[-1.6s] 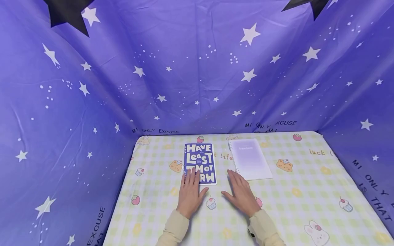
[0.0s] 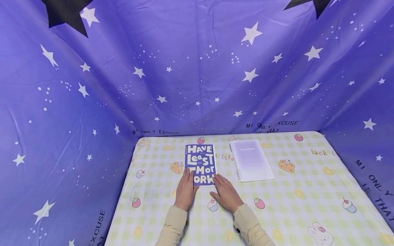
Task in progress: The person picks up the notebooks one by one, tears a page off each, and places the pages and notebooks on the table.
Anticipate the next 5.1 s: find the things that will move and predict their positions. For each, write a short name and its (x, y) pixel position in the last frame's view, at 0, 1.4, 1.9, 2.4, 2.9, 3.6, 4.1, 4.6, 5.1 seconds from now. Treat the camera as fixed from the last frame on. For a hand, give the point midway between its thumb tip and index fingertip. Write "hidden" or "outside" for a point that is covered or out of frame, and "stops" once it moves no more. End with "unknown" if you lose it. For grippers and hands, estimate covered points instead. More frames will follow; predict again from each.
left hand: (200, 179) (200, 178) (200, 179) (203, 180) (205, 178) (201, 176) (197, 175) (192, 168) (187, 166)
right hand: (217, 186) (219, 178) (218, 174) (218, 175) (214, 172) (208, 168) (200, 168) (194, 172) (187, 173)

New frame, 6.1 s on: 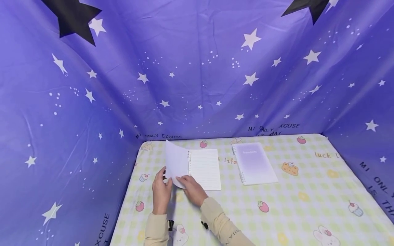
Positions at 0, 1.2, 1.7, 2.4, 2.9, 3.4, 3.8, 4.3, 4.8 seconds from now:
left hand: (172, 173) (166, 182) (171, 178) (190, 173) (192, 176) stops
right hand: (186, 184) (189, 190) (189, 189) (204, 168) (211, 160) (215, 157) stops

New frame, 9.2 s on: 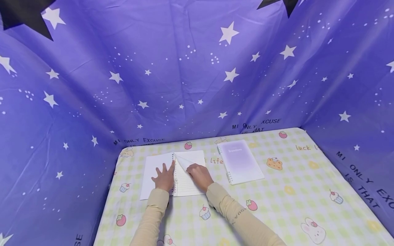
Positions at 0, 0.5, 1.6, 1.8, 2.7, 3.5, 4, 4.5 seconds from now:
white lined notebook page: (188, 173) (187, 174) (187, 177) (186, 178) (186, 180) (190, 190) (189, 194) (191, 196)
left hand: (177, 167) (178, 167) (176, 168) (173, 170) (174, 176) unknown
right hand: (192, 172) (191, 175) (194, 185) (195, 188) (194, 176) (200, 193) (203, 200) (203, 203)

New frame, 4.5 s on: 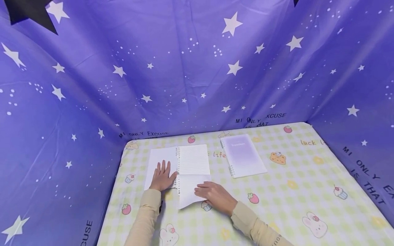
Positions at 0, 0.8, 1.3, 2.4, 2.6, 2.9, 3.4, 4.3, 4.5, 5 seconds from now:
white lined notebook page: (193, 189) (191, 193) (191, 194) (191, 202) (191, 205) (191, 207) (191, 215) (190, 217) (190, 214) (187, 202)
right hand: (205, 196) (200, 204) (199, 205) (198, 215) (199, 219) (199, 222) (200, 233) (201, 233) (199, 227) (197, 205)

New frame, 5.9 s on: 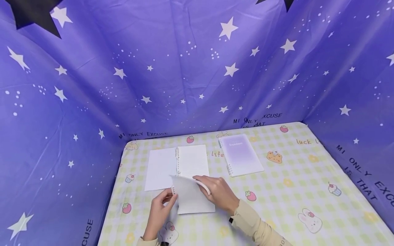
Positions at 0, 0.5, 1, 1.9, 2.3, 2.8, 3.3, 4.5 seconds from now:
white lined notebook page: (194, 195) (193, 201) (197, 209) (199, 217) stops
left hand: (182, 194) (182, 200) (185, 209) (185, 214) (185, 214) (183, 212) (170, 201) (155, 187)
right hand: (200, 183) (206, 180) (205, 183) (205, 188) (206, 189) (204, 188) (196, 185) (175, 183)

